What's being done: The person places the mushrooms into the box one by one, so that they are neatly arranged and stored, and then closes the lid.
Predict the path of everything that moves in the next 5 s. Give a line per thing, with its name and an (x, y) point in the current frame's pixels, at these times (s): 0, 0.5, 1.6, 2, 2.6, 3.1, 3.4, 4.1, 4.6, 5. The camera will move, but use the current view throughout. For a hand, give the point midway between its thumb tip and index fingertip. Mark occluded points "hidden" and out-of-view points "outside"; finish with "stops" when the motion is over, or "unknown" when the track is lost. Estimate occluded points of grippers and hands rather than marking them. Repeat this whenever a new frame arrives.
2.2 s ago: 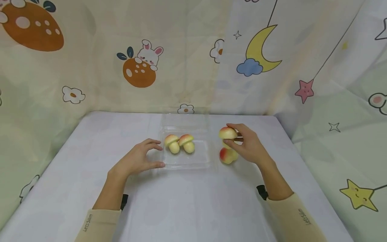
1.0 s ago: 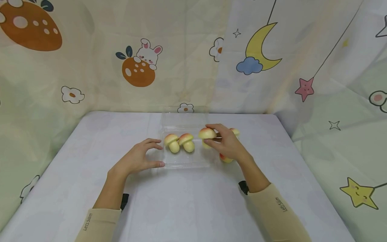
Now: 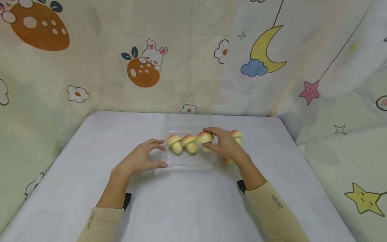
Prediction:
right hand: (204, 139) (205, 140) (202, 141) (201, 140) (203, 139) (215, 142) (221, 145) (229, 152) (232, 153) (234, 156)

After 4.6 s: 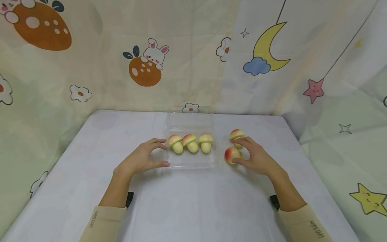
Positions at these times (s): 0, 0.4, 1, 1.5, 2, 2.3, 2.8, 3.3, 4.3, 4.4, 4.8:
yellow toy mushroom with red-tinted cap: (233, 155) (233, 155) (233, 155) (235, 156) (236, 155) (237, 154) (236, 149) (231, 146) (206, 142) (204, 142) (197, 143)
right hand: (234, 152) (236, 156) (236, 156) (238, 156) (238, 155) (237, 153) (237, 149) (230, 144) (209, 141) (207, 140) (199, 141)

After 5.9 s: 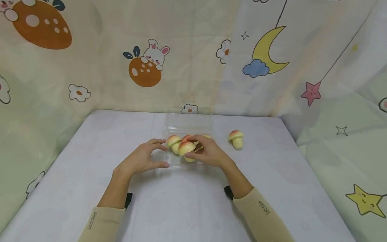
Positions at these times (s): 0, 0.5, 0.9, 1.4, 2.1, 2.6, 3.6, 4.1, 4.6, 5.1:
right hand: (186, 150) (186, 154) (186, 155) (186, 155) (191, 151) (200, 147) (222, 142) (233, 139) (236, 139) (236, 139)

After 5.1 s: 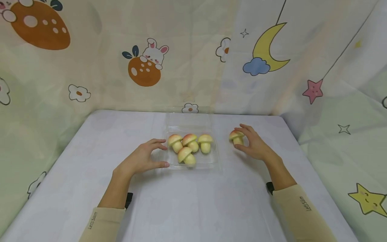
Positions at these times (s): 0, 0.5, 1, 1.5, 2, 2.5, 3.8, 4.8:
yellow toy mushroom with red-tinted cap: (236, 138) (236, 138) (237, 141) (236, 140) (236, 140) (231, 139) (212, 142) (202, 150)
right hand: (237, 138) (237, 140) (237, 141) (237, 140) (236, 138) (233, 138) (214, 141) (202, 150)

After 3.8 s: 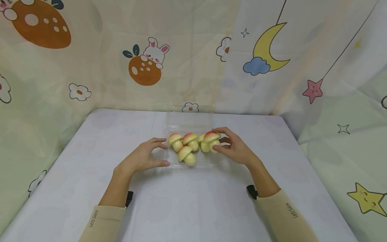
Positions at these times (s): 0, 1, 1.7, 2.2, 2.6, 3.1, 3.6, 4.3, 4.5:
yellow toy mushroom with red-tinted cap: (212, 141) (203, 149) (201, 151) stops
right hand: (214, 141) (203, 149) (200, 151) (200, 153) (200, 153) (200, 153) (191, 151) (185, 153) (187, 152)

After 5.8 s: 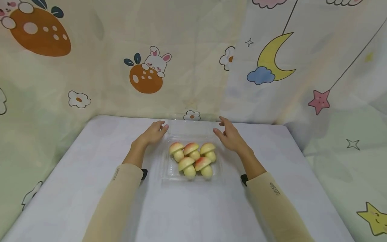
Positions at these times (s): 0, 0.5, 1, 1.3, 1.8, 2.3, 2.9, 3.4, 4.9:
clear plastic box with hinged lid: (192, 151) (192, 151) (192, 149) (192, 144) (196, 139) (195, 144) (195, 151) stops
left hand: (167, 123) (171, 121) (171, 117) (171, 110) (171, 99) (160, 110) (164, 139) (166, 161) (165, 165)
right hand: (218, 122) (222, 119) (221, 118) (224, 116) (231, 106) (236, 112) (233, 141) (227, 157) (224, 160)

